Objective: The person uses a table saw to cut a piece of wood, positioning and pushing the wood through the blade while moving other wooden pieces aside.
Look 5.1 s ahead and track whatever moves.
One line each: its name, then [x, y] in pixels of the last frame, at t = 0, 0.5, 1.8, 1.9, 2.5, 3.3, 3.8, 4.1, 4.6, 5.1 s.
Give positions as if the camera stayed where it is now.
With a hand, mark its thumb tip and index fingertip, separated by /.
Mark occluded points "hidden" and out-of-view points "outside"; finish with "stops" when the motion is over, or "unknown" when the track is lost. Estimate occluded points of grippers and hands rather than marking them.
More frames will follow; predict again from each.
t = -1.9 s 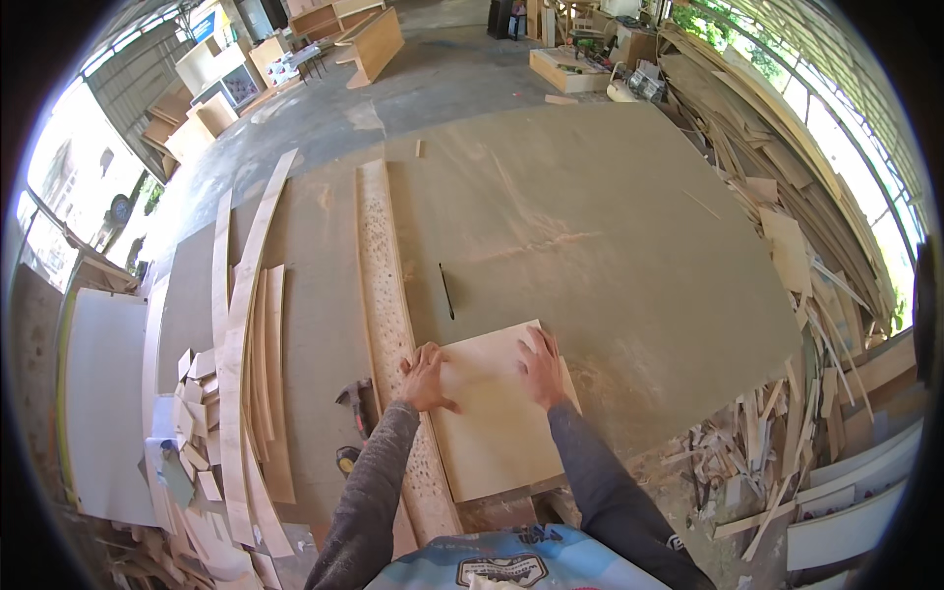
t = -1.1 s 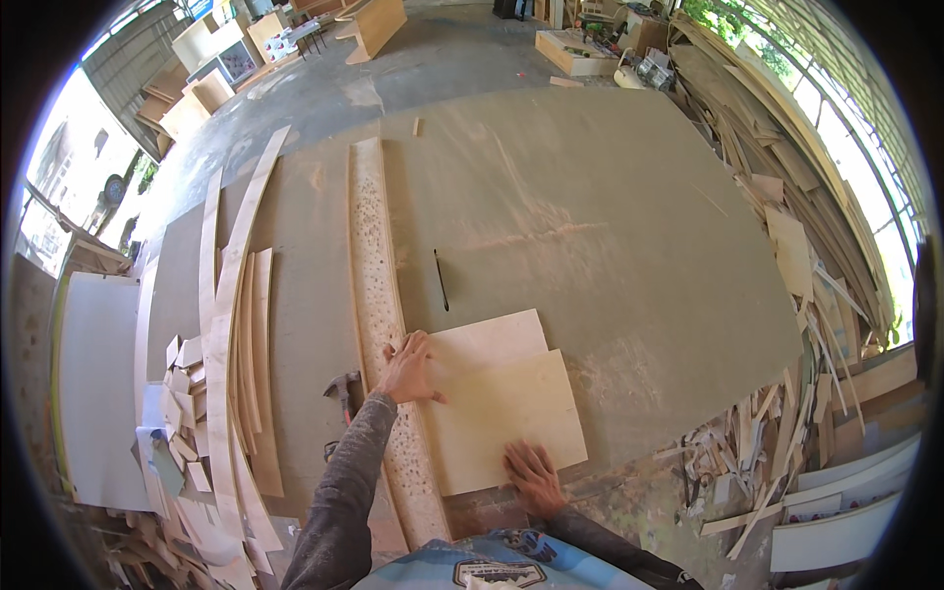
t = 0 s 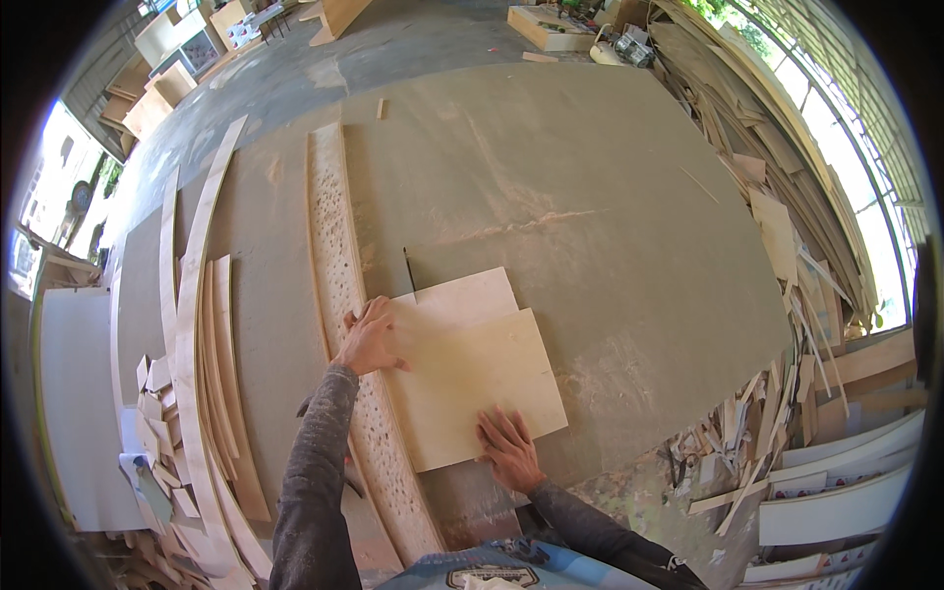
large rectangular plywood board: [478, 391] [467, 367] [490, 417] [485, 417] [466, 423] [475, 427] [475, 427] [475, 427] [475, 427] [487, 424]
small pale plywood piece: [453, 302] [446, 279] [462, 256] [462, 256] [462, 256] [484, 273] [437, 328] [430, 332] [440, 334] [438, 336]
left hand: [404, 374]/[391, 333] [397, 349]/[391, 293] [349, 385]/[346, 373] [330, 396]/[323, 386] [195, 430]/[189, 432] [323, 463]/[311, 454] [388, 422]/[380, 409] [389, 418]/[380, 405] [406, 362]/[399, 329] [406, 367]/[398, 329]
right hand: [482, 458]/[478, 429] [473, 436]/[468, 404] [495, 478]/[494, 453] [495, 476]/[495, 451] [504, 462]/[501, 443] [523, 294]/[515, 265] [484, 349]/[477, 328] [476, 342]/[466, 332] [473, 337]/[466, 327] [486, 485]/[483, 457]

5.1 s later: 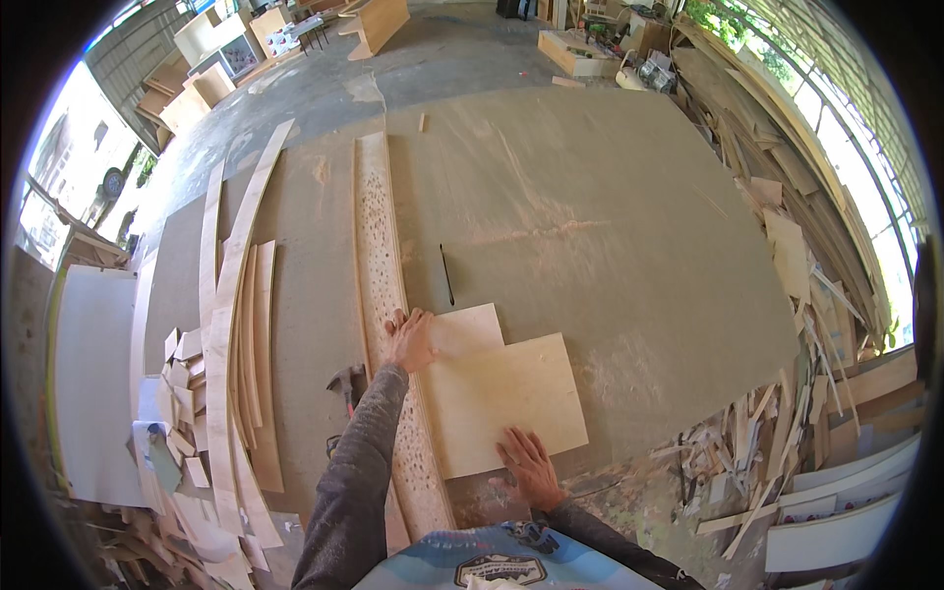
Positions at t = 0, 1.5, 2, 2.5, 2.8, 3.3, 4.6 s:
large rectangular plywood board: [504, 407] [494, 373] [484, 350] [492, 372] [495, 403] [492, 392] [513, 409]
small pale plywood piece: [463, 332] [454, 297] [456, 273] [462, 269] stops
small square plywood block: hidden hidden [423, 283] [429, 304] [431, 338] [352, 405] hidden
left hand: [432, 357]/[427, 321] [418, 349]/[418, 299] [415, 326]/[411, 272] [418, 352]/[415, 297] [421, 345]/[417, 317] [344, 426]/[339, 423] [490, 448]/[481, 430]
right hand: [499, 472]/[498, 444] [488, 437]/[492, 405] [481, 412]/[484, 379] [488, 436]/[491, 406] [495, 466]/[499, 437] [503, 465]/[499, 435] [496, 291]/[485, 259]

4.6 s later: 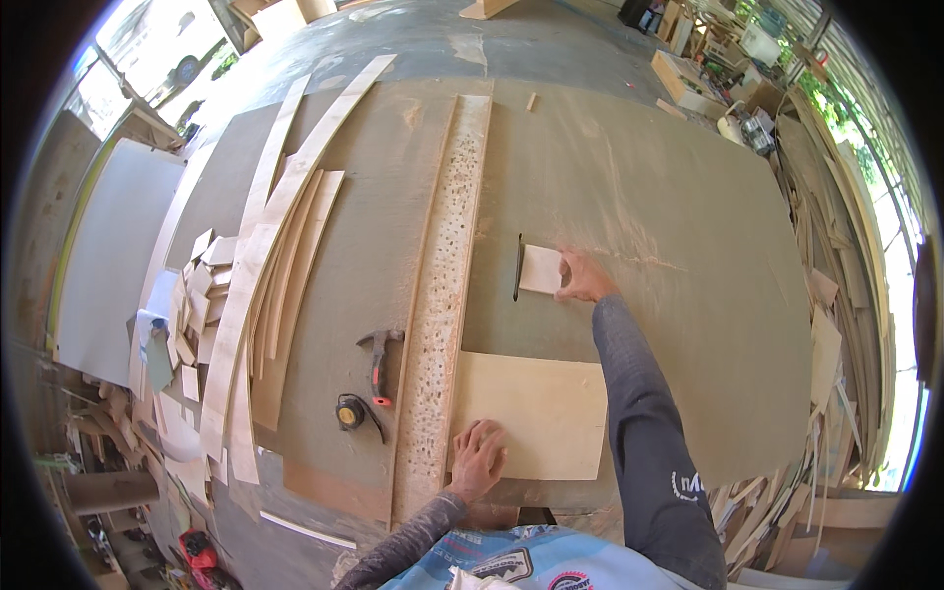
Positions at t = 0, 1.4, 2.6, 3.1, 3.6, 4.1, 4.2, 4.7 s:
large rectangular plywood board: [531, 416] [558, 389] [539, 381] [530, 385] [530, 418] [523, 457] stops
long plywood plank: hidden [293, 281] [232, 311] [249, 363] [271, 379] [430, 414] [494, 420] [603, 351]
left hand: [503, 452]/[502, 433] [296, 351]/[281, 336] [167, 356]/[178, 354] [192, 426]/[200, 422] [229, 440]/[234, 439] [353, 517]/[356, 501] [386, 509]/[408, 502] [478, 394]/[490, 367]
right hand: [562, 300]/[561, 263] [606, 534]/[610, 532] [606, 384]/[614, 374] [508, 363]/[520, 331] [497, 391]/[510, 361] [528, 367]/[501, 358] [577, 361]/[562, 349] [663, 372]/[668, 368]

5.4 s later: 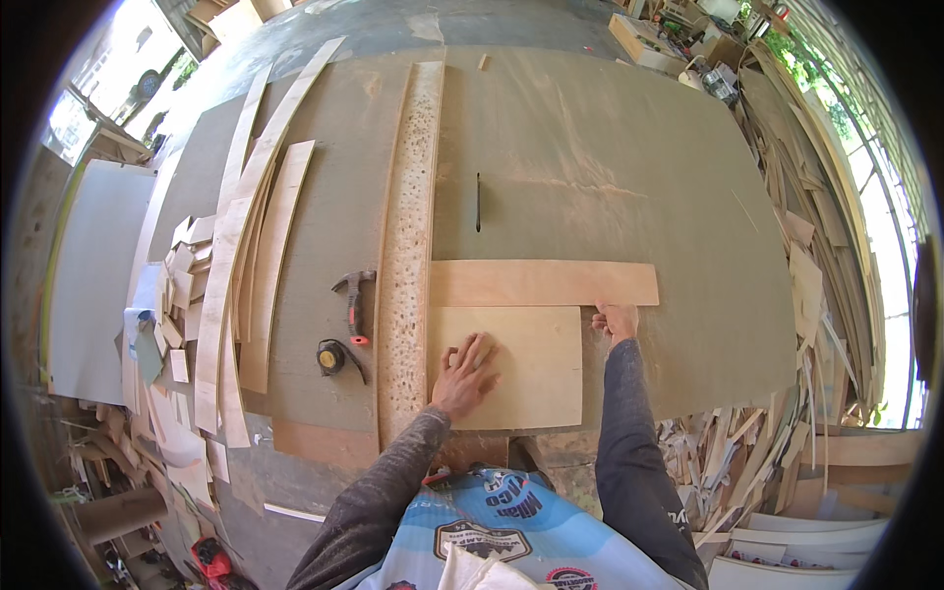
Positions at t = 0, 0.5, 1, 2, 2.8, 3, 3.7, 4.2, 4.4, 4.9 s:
large rectangular plywood board: [506, 367] [505, 366] [507, 367] [506, 368] [506, 325] [506, 321] [508, 298] [507, 281] [506, 277] [504, 345]
long plywood plank: [544, 282] [546, 285] [545, 289] [555, 284] [552, 249] [553, 245] [553, 224] [552, 212] [556, 208] [559, 203]
small square plywood block: hidden hidden hidden hidden hidden hidden hidden hidden [453, 205] [451, 267]
left hand: [497, 380]/[496, 346] [493, 377]/[494, 347] [486, 368]/[486, 325] [452, 335]/[448, 261] [444, 297]/[446, 227] [443, 292]/[446, 224] [442, 270]/[444, 204] [442, 253]/[442, 188] [441, 249]/[442, 185] [443, 288]/[443, 243]
right hand: [597, 302]/[598, 308] [626, 279]/[661, 273] [625, 289]/[655, 278] [489, 435]/[502, 403] [487, 396]/[502, 362] [486, 391]/[500, 358] [484, 369]/[497, 334] [482, 348]/[496, 315] [481, 345]/[495, 311] [489, 413]/[500, 383]

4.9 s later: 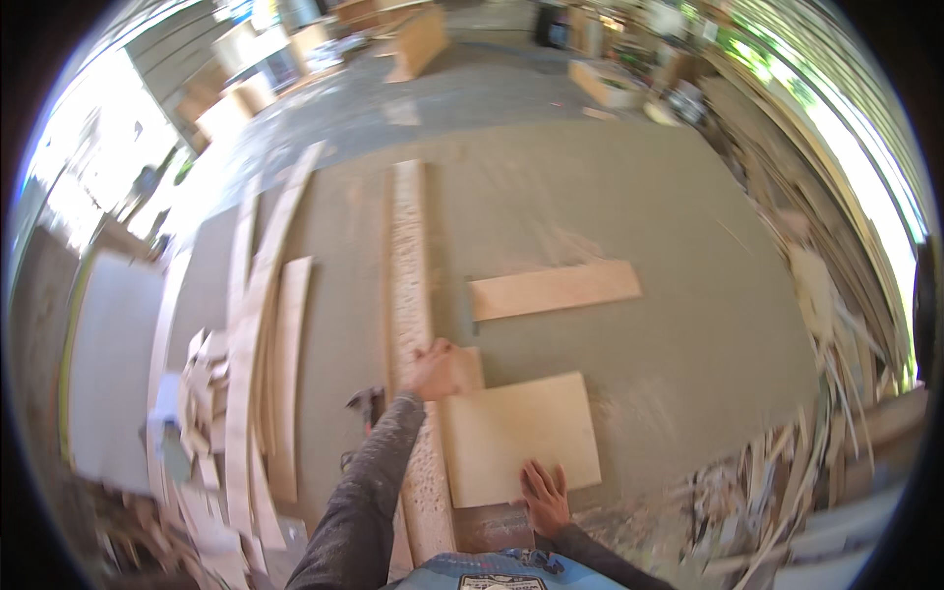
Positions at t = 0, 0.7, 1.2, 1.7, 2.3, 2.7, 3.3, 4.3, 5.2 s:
long plywood plank: [556, 289] [556, 289] [563, 290] [583, 320] [534, 366] [533, 370] [536, 369] [536, 369] [535, 338]
small square plywood block: [462, 370] [206, 380] hidden hidden hidden hidden hidden hidden hidden
left hand: [457, 391]/[452, 348] [223, 386]/[238, 385] [426, 440]/[421, 429] [412, 458]/[408, 451] [525, 516]/[545, 482] [523, 516]/[540, 483] [492, 460]/[489, 422] [462, 426]/[452, 360] [449, 395]/[449, 331]
right hand: [515, 502]/[523, 472] [524, 510]/[535, 481] [594, 316]/[588, 282] [619, 338]/[608, 300] [581, 379]/[553, 343] [558, 389]/[543, 352] [548, 385]/[529, 362] [503, 518]/[505, 486] [489, 489]/[497, 455]

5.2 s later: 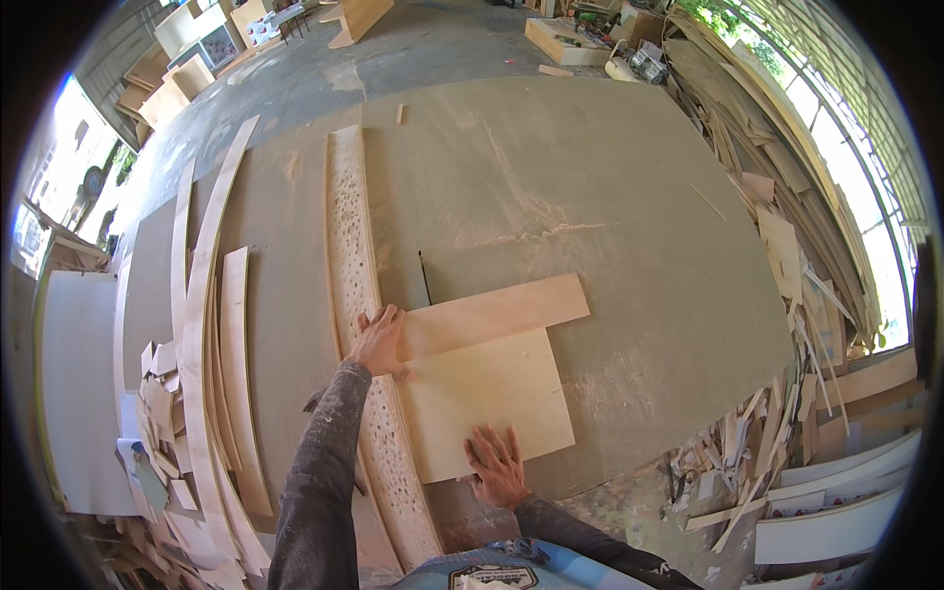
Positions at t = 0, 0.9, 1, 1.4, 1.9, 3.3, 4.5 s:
large rectangular plywood board: [487, 406] [480, 380] [479, 377] [475, 364] [491, 433] [493, 444] [493, 444]
long plywood plank: [494, 316] [490, 274] [487, 273] [499, 266] [499, 266] [529, 309] [482, 353]
small square plywood block: hidden hidden [401, 291] [406, 294] [420, 365] [218, 426] [218, 426]
left hand: [406, 383]/[398, 312] [395, 340]/[388, 275] [392, 337]/[385, 272] [395, 338]/[388, 273] [409, 381]/[403, 343] [350, 453]/[339, 441] [430, 418]/[411, 341]

